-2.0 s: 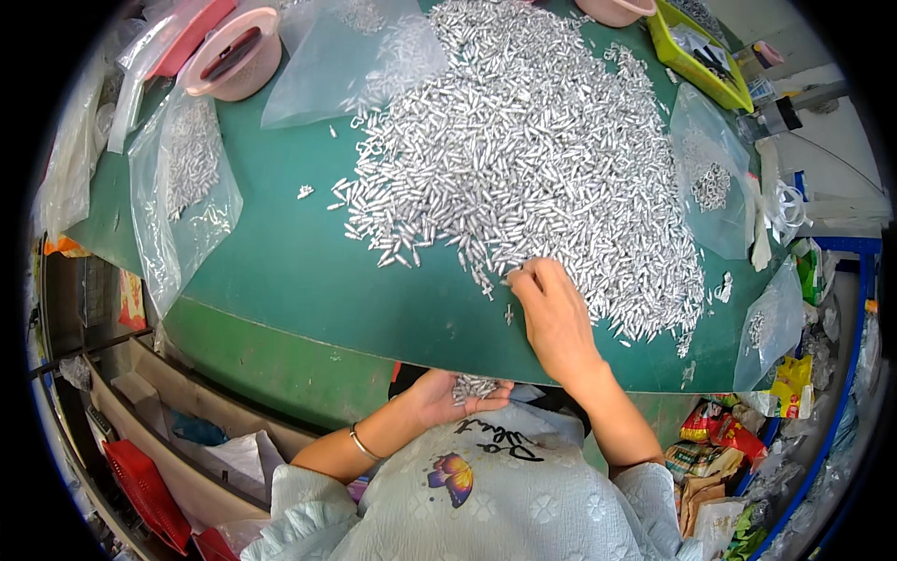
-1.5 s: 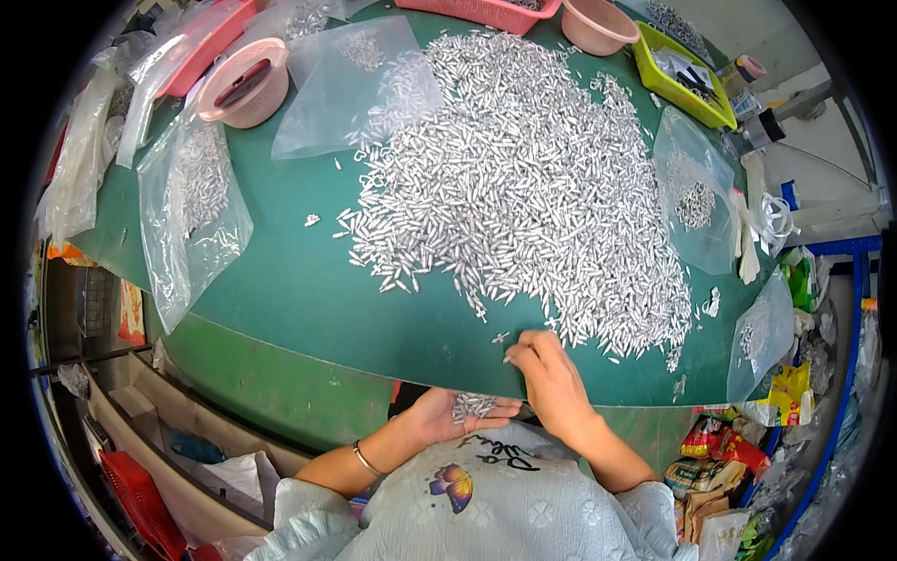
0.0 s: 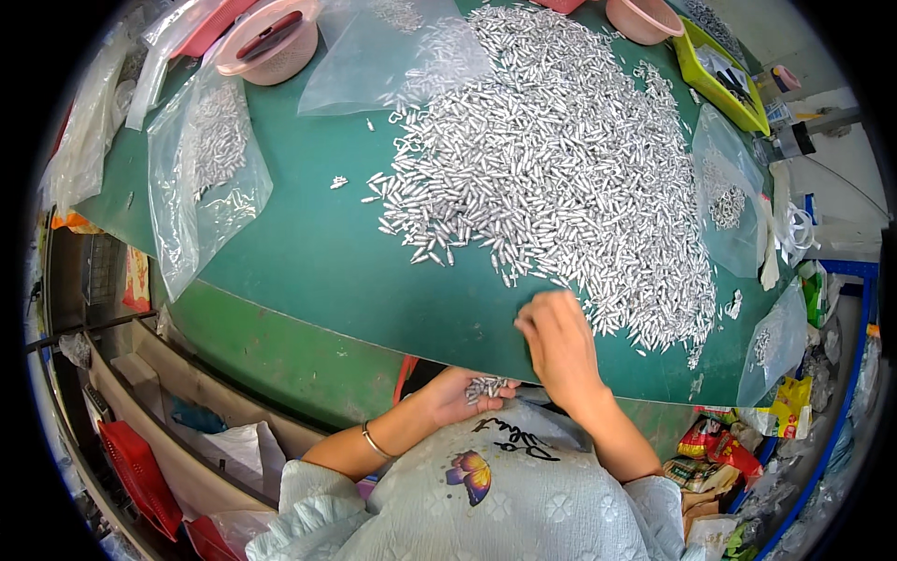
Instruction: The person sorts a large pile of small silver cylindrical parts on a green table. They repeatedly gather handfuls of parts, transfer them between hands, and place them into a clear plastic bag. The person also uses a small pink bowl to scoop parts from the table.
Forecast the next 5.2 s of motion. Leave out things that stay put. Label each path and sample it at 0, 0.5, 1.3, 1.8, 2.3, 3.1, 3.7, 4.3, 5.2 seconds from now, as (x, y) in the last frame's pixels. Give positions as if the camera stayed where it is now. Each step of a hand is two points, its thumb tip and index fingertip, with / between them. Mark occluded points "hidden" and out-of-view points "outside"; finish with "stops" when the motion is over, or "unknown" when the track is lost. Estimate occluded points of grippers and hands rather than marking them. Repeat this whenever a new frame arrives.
handful of small silver parts: (485, 387) (487, 388) (488, 389) (491, 399) (494, 403) (497, 404) (497, 404) (490, 400) (479, 396)
left hand: (498, 363)/(511, 368) (500, 364)/(517, 373) (497, 359)/(519, 373) (517, 379)/(535, 389) (517, 380)/(538, 393) (516, 382)/(530, 395) (513, 379)/(531, 395) (504, 376)/(517, 391) (494, 370)/(500, 386)
right hand: (520, 327)/(526, 315) (532, 295)/(537, 279) (522, 353)/(524, 343) (533, 300)/(532, 283) (568, 318)/(567, 306) (569, 315)/(574, 302) (537, 329)/(544, 312) (518, 299)/(525, 270) (495, 300)/(488, 275)

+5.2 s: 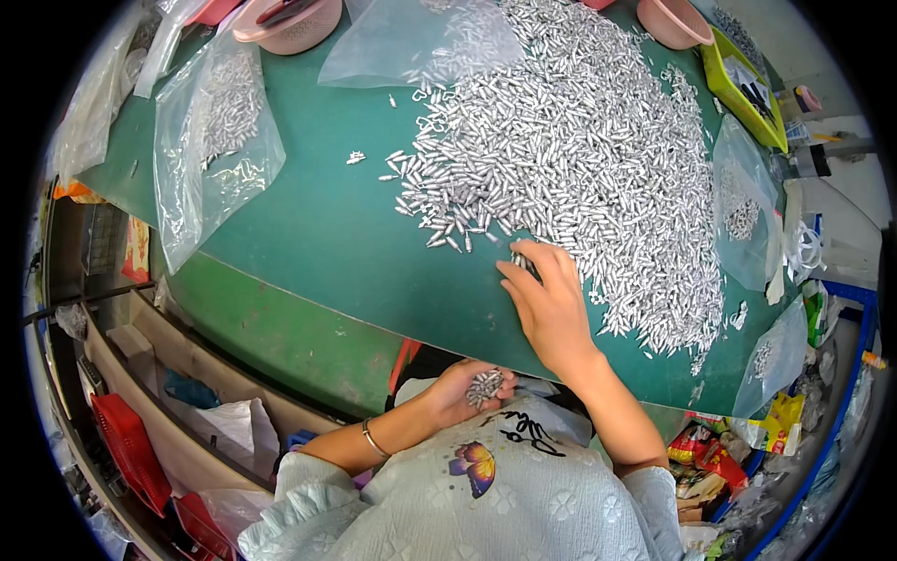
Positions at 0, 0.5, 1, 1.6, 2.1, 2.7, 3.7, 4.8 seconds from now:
handful of small silver parts: (484, 386) (484, 385) (486, 388) (486, 388) (486, 388) (488, 382) (497, 393) (213, 147)
left hand: (500, 360)/(505, 377) (499, 360)/(510, 372) (502, 365)/(509, 378) (500, 364)/(508, 378) (504, 363)/(510, 377) (502, 356)/(514, 374) (517, 365)/(527, 378) (201, 151)/(202, 139)
right hand: (509, 290)/(504, 263) (532, 322)/(536, 278) (547, 324)/(548, 292) (530, 310)/(554, 276) (536, 311)/(539, 284) (506, 353)/(512, 332) (518, 390)/(512, 383) (542, 380)/(540, 379)

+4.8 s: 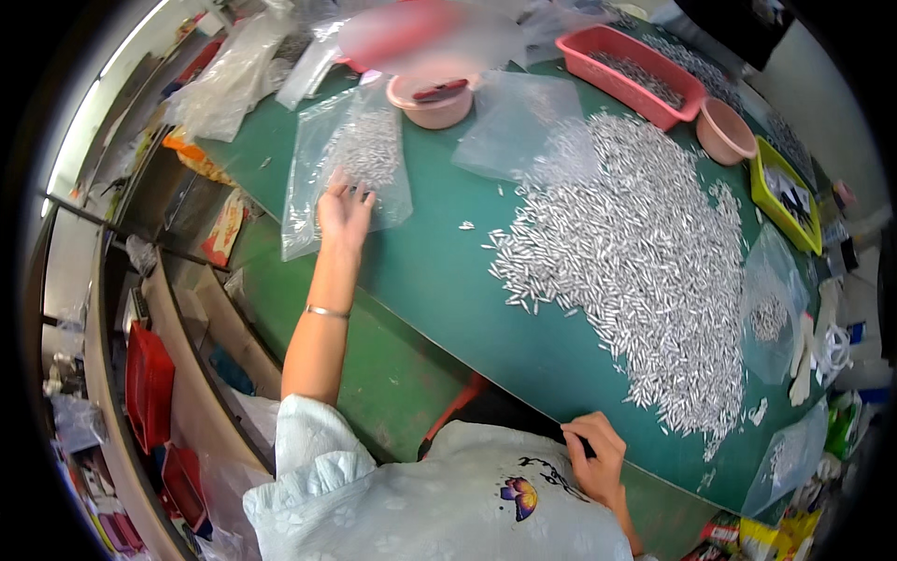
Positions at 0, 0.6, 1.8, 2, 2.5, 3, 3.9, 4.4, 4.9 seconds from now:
left hand: (342, 178)/(341, 169) (559, 310)/(586, 273) (555, 362)/(562, 352) (557, 360)/(568, 347) (581, 372)/(603, 341) (562, 394)/(587, 378) (569, 379)/(588, 350) (608, 369)/(622, 356) (605, 367)/(613, 356)
right hand: (569, 432)/(568, 428) (585, 306)/(605, 268) (589, 389)/(602, 352) (597, 414)/(606, 380) (578, 393)/(605, 350) (623, 409)/(631, 395) (668, 375)/(684, 365) (647, 388)/(662, 375) (677, 386)/(685, 377)

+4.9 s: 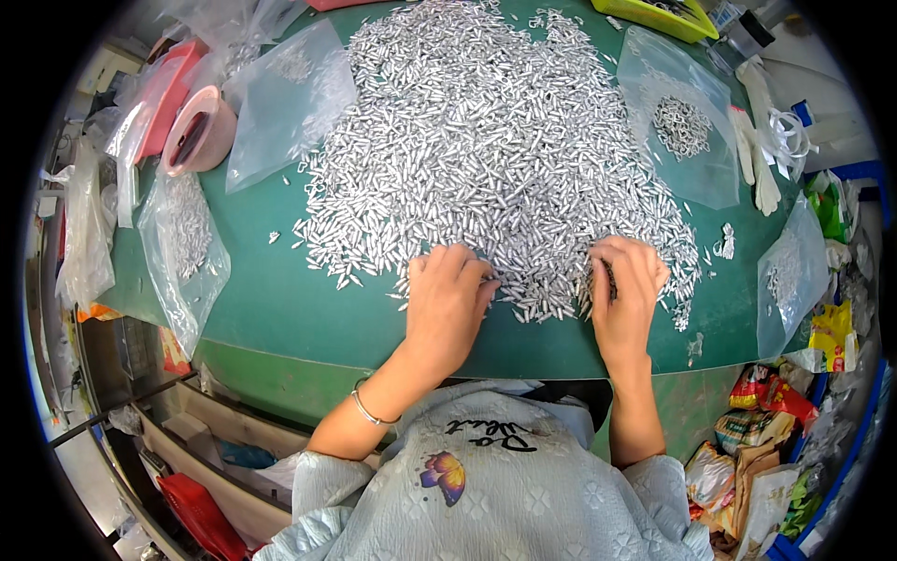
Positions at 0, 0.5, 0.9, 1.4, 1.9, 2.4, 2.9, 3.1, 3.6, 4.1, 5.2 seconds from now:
left hand: (491, 288)/(489, 275) (476, 198)/(473, 171) (526, 313)/(537, 280) (481, 339)/(494, 310) (492, 416)/(513, 409) (466, 351)/(518, 372) (451, 333)/(512, 360) (446, 330)/(505, 344) (460, 356)/(501, 370) (438, 333)/(439, 310) (472, 412)/(492, 401)
right hand: (594, 267)/(596, 254) (595, 258)/(600, 248) (594, 260)/(603, 254) (512, 320)/(512, 285) (484, 342)/(480, 293) (495, 326)/(490, 290) (466, 348)/(457, 305) (471, 365)/(462, 320) (521, 340)/(517, 309) (502, 350)/(498, 316) (499, 348)/(497, 314)

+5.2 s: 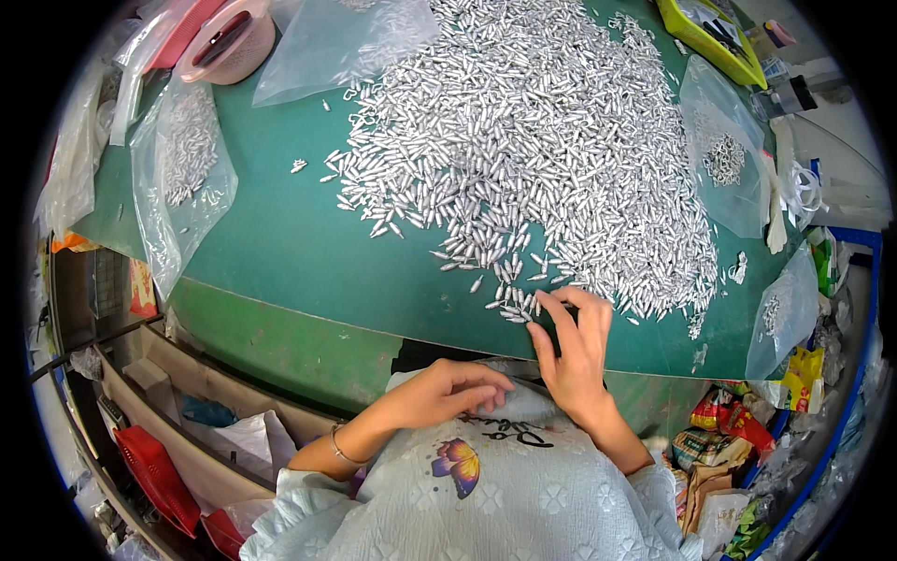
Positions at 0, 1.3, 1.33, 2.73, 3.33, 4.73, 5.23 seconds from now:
handful of small silver parts: hidden (487, 359) (487, 359) (472, 357) (476, 359) (481, 362) (467, 360)
left hand: (492, 392)/(512, 383) (477, 295)/(533, 315) (475, 295)/(532, 316) (464, 304)/(511, 318) (462, 300)/(516, 322) (474, 297)/(530, 329) (466, 299)/(519, 330)
right hand: (531, 328)/(539, 292) (517, 326)/(528, 287) (514, 325)/(527, 282) (495, 379)/(485, 364) (493, 329)/(499, 293) (505, 313)/(507, 283) (498, 310)/(492, 285)

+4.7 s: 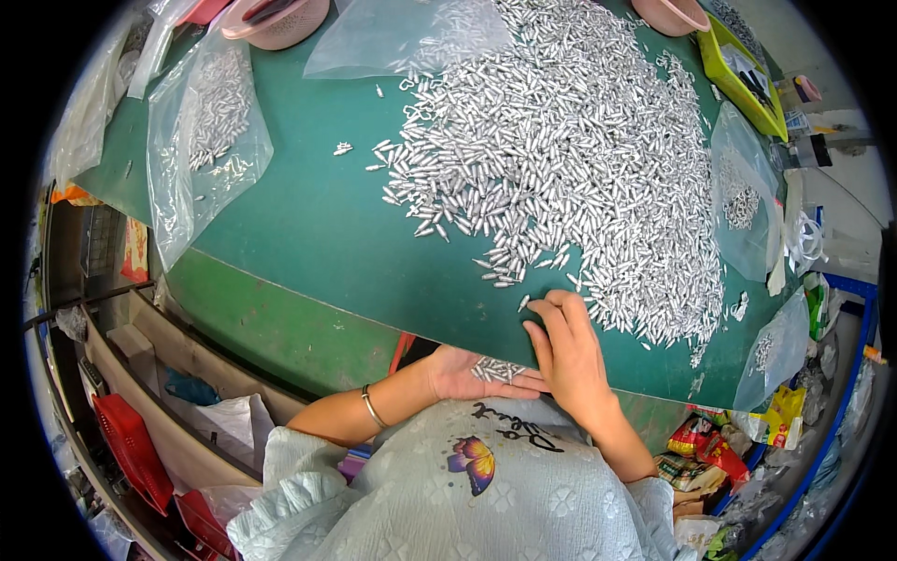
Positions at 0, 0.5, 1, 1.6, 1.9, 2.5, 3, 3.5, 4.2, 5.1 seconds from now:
handful of small silver parts: (496, 370) (484, 368) (471, 367) (484, 367) (485, 366) (485, 366) (490, 367) (490, 366) (479, 370) (488, 368)
left hand: (498, 306)/(546, 343) (490, 307)/(537, 343) (474, 306)/(517, 327) (482, 306)/(530, 333) (483, 304)/(529, 330) (485, 306)/(532, 331) (490, 308)/(538, 336) (486, 308)/(530, 324) (493, 325)/(519, 334) (503, 337)/(536, 357)
right hand: (531, 327)/(538, 298) (524, 323)/(523, 298) (492, 398)/(482, 372) (508, 349)/(504, 311) (518, 351)/(518, 326) (514, 370)/(517, 352) (533, 339)/(542, 322) (520, 376)/(521, 359) (499, 374)/(486, 355) (541, 336)/(548, 314)

